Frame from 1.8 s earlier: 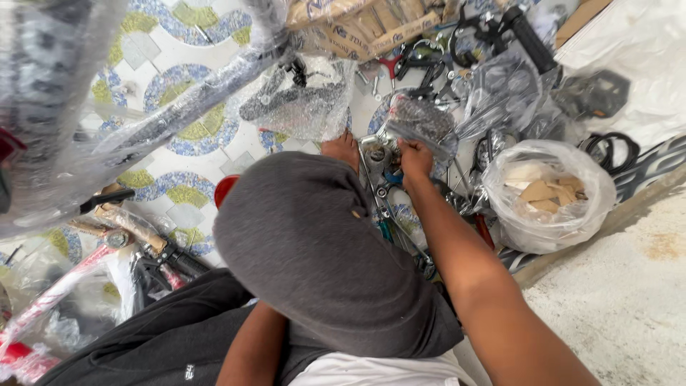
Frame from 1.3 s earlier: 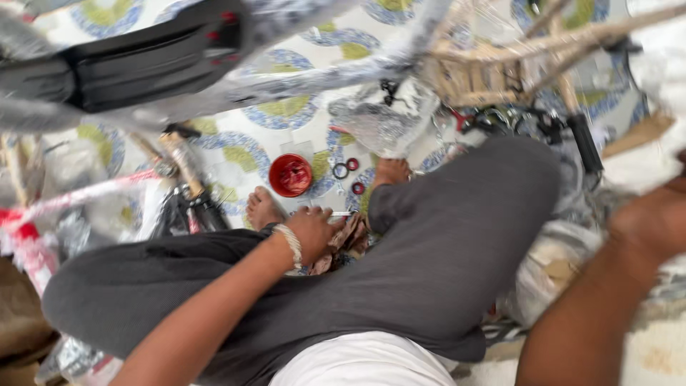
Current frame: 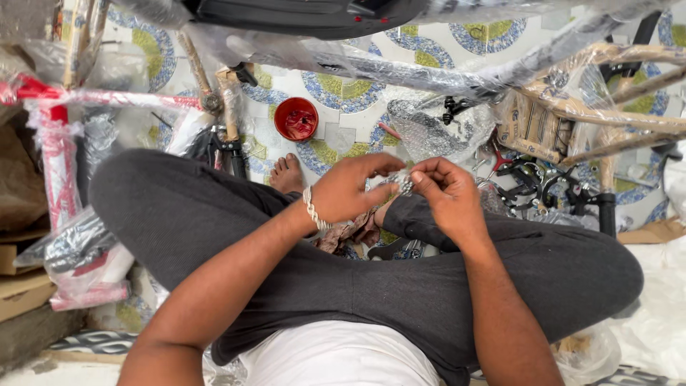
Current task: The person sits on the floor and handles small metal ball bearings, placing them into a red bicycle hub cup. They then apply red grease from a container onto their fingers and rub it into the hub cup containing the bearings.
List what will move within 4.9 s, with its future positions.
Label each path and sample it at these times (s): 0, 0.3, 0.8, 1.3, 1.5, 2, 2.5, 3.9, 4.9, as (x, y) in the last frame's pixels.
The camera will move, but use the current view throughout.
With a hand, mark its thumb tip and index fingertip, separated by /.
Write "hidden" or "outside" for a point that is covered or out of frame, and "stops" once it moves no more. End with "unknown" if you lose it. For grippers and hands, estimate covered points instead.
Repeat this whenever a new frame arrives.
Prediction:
small clear plastic bag: (399, 181) (384, 203) (385, 200) (388, 208) (385, 206) (383, 203) (380, 204) (391, 198) hidden
bunch of steel ball bearings: (403, 184) (384, 206) (384, 207) (385, 208) (385, 209) (383, 206) (380, 207) (391, 201) hidden
left hand: (394, 187)/(400, 165) (388, 195)/(382, 186) (381, 198)/(378, 187) (387, 200)/(385, 192) (388, 196)/(385, 190) (383, 189)/(384, 191) (385, 185)/(385, 188) (395, 180)/(398, 182) (395, 195)/(389, 189)
right hand: (414, 176)/(412, 175) (398, 190)/(393, 188) (395, 192)/(395, 189) (401, 191)/(396, 195) (398, 188)/(394, 193) (390, 191)/(392, 190) (390, 192)/(392, 187) (405, 187)/(408, 188) (401, 192)/(404, 190)

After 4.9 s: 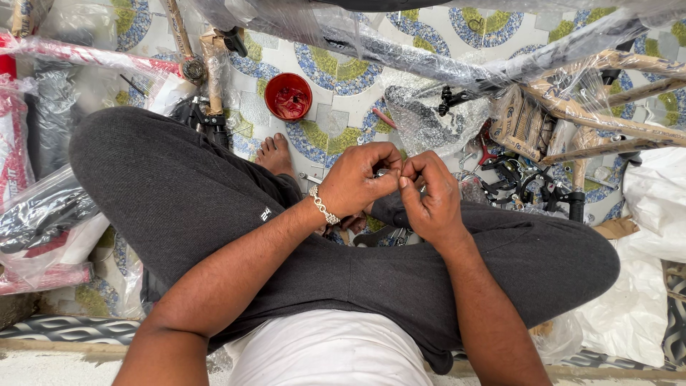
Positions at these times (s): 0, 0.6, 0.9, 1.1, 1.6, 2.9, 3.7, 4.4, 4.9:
small clear plastic bag: hidden (389, 190) (394, 186) (404, 176) (405, 181) (402, 169) (398, 170) (401, 174) (382, 158)
bunch of steel ball bearings: hidden (389, 191) (393, 188) (402, 181) hidden (401, 173) (397, 172) (401, 175) (382, 163)
left hand: (398, 179)/(391, 173) (401, 168)/(402, 176) (406, 160)/(410, 168) (406, 160)/(413, 163) (406, 160)/(402, 163) (409, 138)/(409, 149) (404, 131)/(405, 143) (402, 122)/(404, 137) (379, 128)/(387, 141)
right hand: (403, 176)/(407, 174) (401, 175)/(407, 172) (405, 172)/(414, 169) (415, 170)/(425, 168) (410, 166)/(418, 163) (410, 159)/(423, 162) (400, 167)/(411, 180) (396, 182)/(399, 202) (481, 168)/(489, 166)

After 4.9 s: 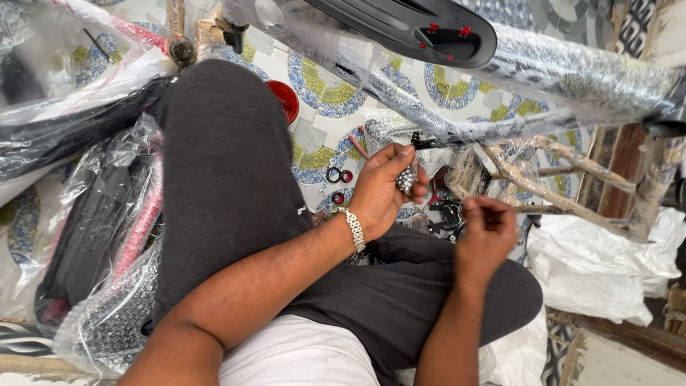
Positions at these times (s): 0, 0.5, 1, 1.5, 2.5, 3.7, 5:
small clear plastic bag: (406, 177) (403, 192) (397, 192) (395, 199) (387, 197) (382, 193) (378, 169)
bunch of steel ball bearings: (405, 181) (405, 197) (403, 193) (404, 198) (400, 198) (404, 203) (420, 205)
left hand: (409, 150)/(412, 163) (405, 179)/(415, 176) (399, 202)/(417, 178) (398, 208)/(416, 187) (395, 205)/(405, 189) (390, 199)/(401, 183) (380, 174)/(397, 152)
right hand: (473, 202)/(480, 201) (468, 201)/(472, 191) (435, 193)/(416, 186) (422, 196)/(409, 186) (424, 194)/(404, 184) (424, 195)/(410, 187) (433, 197)/(421, 188)

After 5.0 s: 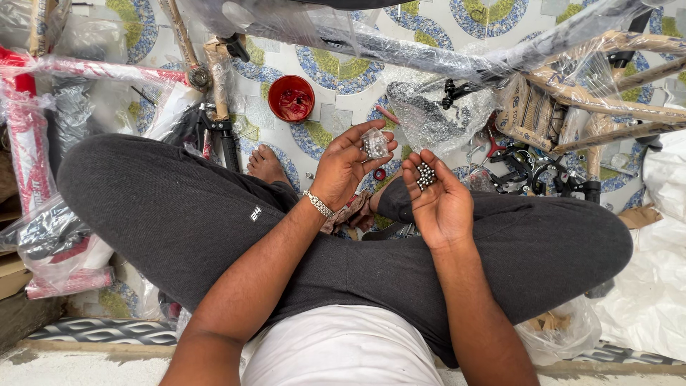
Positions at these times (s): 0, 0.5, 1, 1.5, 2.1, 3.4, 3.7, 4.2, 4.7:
small clear plastic bag: (374, 144) (351, 124) (335, 114) stops
bunch of steel ball bearings: (426, 176) (449, 179) (446, 164) (439, 155) (438, 153) (436, 155) (435, 154) (436, 153) hidden
left hand: (365, 154)/(382, 123) (362, 127)/(354, 110) (349, 151)/(349, 144) (349, 156)/(349, 150) (325, 156)/(346, 138) (334, 155)/(345, 145) (337, 156)/(343, 143) (348, 149)/(346, 141) (357, 141)/(361, 142)
right hand: (441, 163)/(423, 156) (463, 159)/(451, 167) (461, 149)/(450, 152) (453, 140)/(441, 143) stops

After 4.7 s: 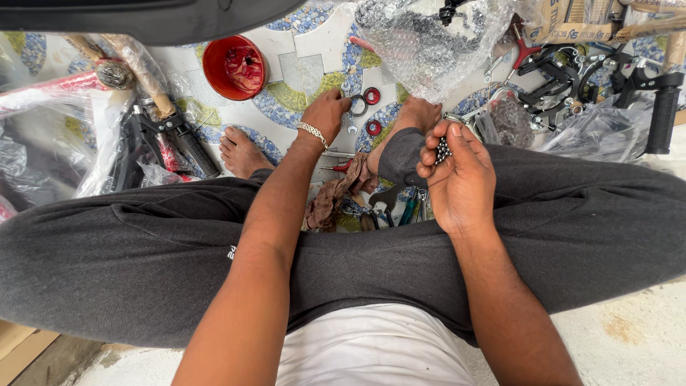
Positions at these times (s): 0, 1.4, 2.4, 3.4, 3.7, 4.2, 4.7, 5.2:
bunch of steel ball bearings: hidden (444, 149) (458, 184) (404, 221) (388, 256) (390, 258) (397, 243) (397, 237)
red hub cup: (373, 128) (355, 109) (310, 253) (341, 235) (352, 264) (359, 259) (367, 242) (360, 249)
left hand: (341, 110)/(346, 108) (359, 124)/(357, 86) (334, 238)/(314, 196) (352, 234)/(353, 202) (352, 275)/(351, 241) (359, 270)/(363, 235) (356, 240)/(365, 223) (347, 238)/(360, 227)

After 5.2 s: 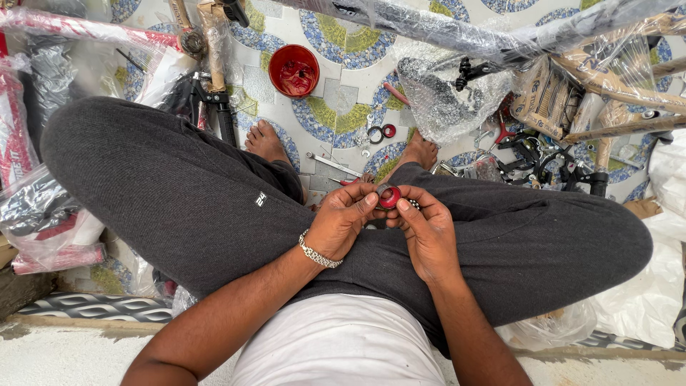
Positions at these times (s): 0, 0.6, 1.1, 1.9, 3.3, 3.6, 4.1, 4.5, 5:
bunch of steel ball bearings: (414, 205) (413, 202) (413, 202) (417, 217) (412, 198) (400, 198) (394, 198) (385, 202) (385, 203)
red hub cup: (388, 197) (387, 195) (387, 195) (376, 190) (367, 200) (369, 202) stops
left hand: (372, 195)/(383, 193) (371, 195)/(383, 189) (371, 195)/(384, 190) (360, 187)/(371, 186) (352, 191)/(368, 197) (355, 193)/(369, 199) (357, 192)/(373, 202) stops
right hand: (401, 202)/(395, 193) (401, 200)/(395, 190) (401, 202)/(395, 192) (421, 204)/(406, 197) (402, 203)/(392, 197) (387, 200)/(379, 193) (380, 201)/(375, 193) (373, 204)/(367, 196) (373, 206)/(368, 197)

